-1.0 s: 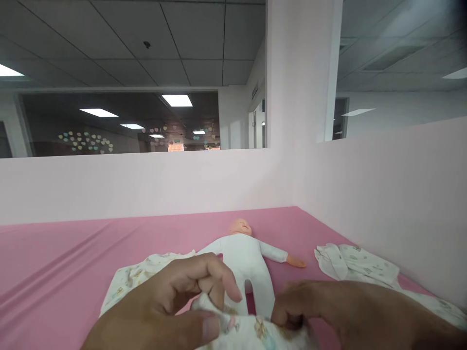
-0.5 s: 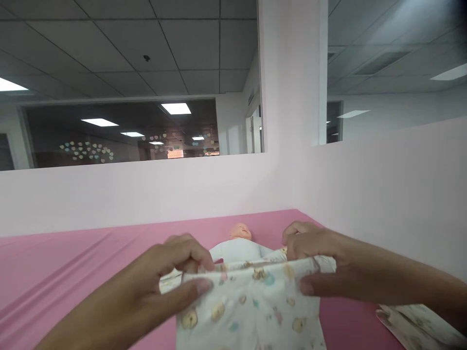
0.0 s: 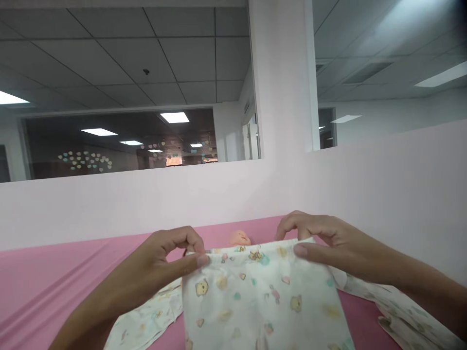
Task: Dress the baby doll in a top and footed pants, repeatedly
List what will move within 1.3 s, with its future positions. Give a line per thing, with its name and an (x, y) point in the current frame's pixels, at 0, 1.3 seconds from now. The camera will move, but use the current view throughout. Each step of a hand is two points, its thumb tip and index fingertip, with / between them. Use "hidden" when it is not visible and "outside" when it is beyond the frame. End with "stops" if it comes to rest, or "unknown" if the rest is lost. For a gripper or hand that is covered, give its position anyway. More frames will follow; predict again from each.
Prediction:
left hand: (207, 257)/(199, 265) (254, 228)/(240, 194)
right hand: (291, 247)/(309, 260) (254, 223)/(253, 215)

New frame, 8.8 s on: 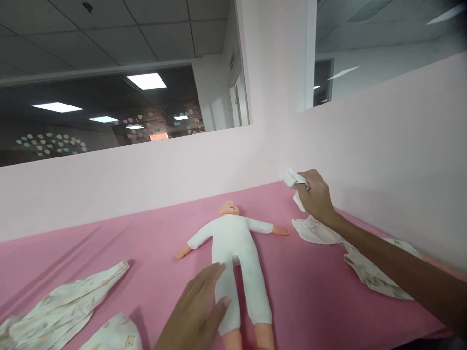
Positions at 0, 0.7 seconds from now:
white leaf-print baby top: (310, 219) (255, 251)
left hand: (224, 299)/(224, 268) (221, 251)/(217, 256)
right hand: (302, 182)/(294, 180) (321, 185)/(307, 189)

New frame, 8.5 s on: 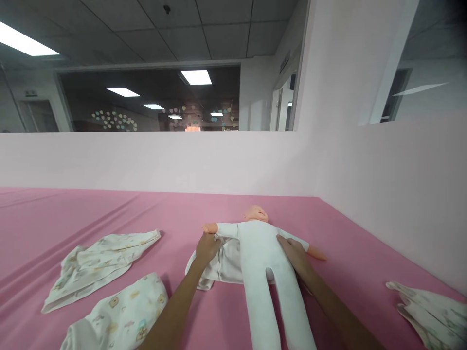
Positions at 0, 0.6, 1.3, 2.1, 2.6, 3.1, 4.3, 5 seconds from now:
white leaf-print baby top: (227, 262) (224, 266) (219, 250) (222, 258) (225, 241) (227, 251) (229, 251) (236, 238)
left hand: (220, 243)/(219, 239) (218, 242)/(215, 240) (212, 211)/(214, 209) (236, 211)/(244, 208) (254, 230)/(262, 230) (215, 252)/(219, 241) (201, 236)/(206, 232) (292, 247)/(293, 235)
right hand: (280, 236)/(277, 242) (219, 239)/(213, 226) (223, 229)/(223, 228) unknown

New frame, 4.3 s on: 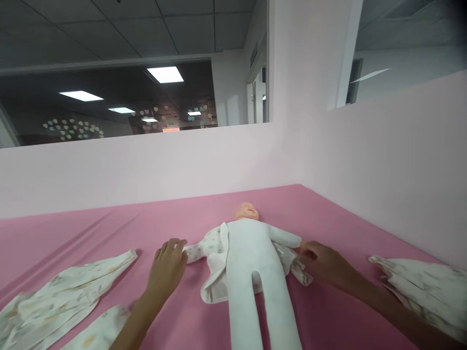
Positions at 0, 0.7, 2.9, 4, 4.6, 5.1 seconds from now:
white leaf-print baby top: (217, 261) (222, 243) (287, 256) (276, 260) (271, 252) (263, 241)
baby doll with white cloth body: (252, 255) (251, 250) (241, 255) (245, 259) stops
left hand: (182, 251)/(188, 244) (282, 242)/(281, 228) (298, 236)/(287, 235) (265, 232)/(265, 235) (222, 250)/(219, 248) (217, 254)/(217, 265)
right hand: (298, 253)/(306, 262) (306, 267)/(319, 276) (301, 225)/(300, 220) (273, 228)/(266, 220) (290, 261)/(294, 263) (267, 254)/(278, 260)

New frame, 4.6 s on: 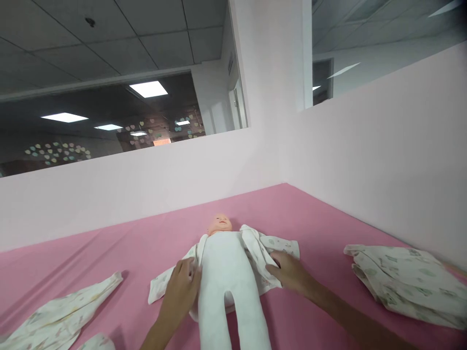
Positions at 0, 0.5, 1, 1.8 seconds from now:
white leaf-print baby top: (255, 258) (243, 249) (233, 273) (225, 268)
left hand: (201, 264)/(200, 261) (193, 269)/(194, 280) unknown
right hand: (269, 266)/(272, 268) (240, 263)/(250, 268) (231, 236)/(235, 235) (231, 226)/(232, 227)

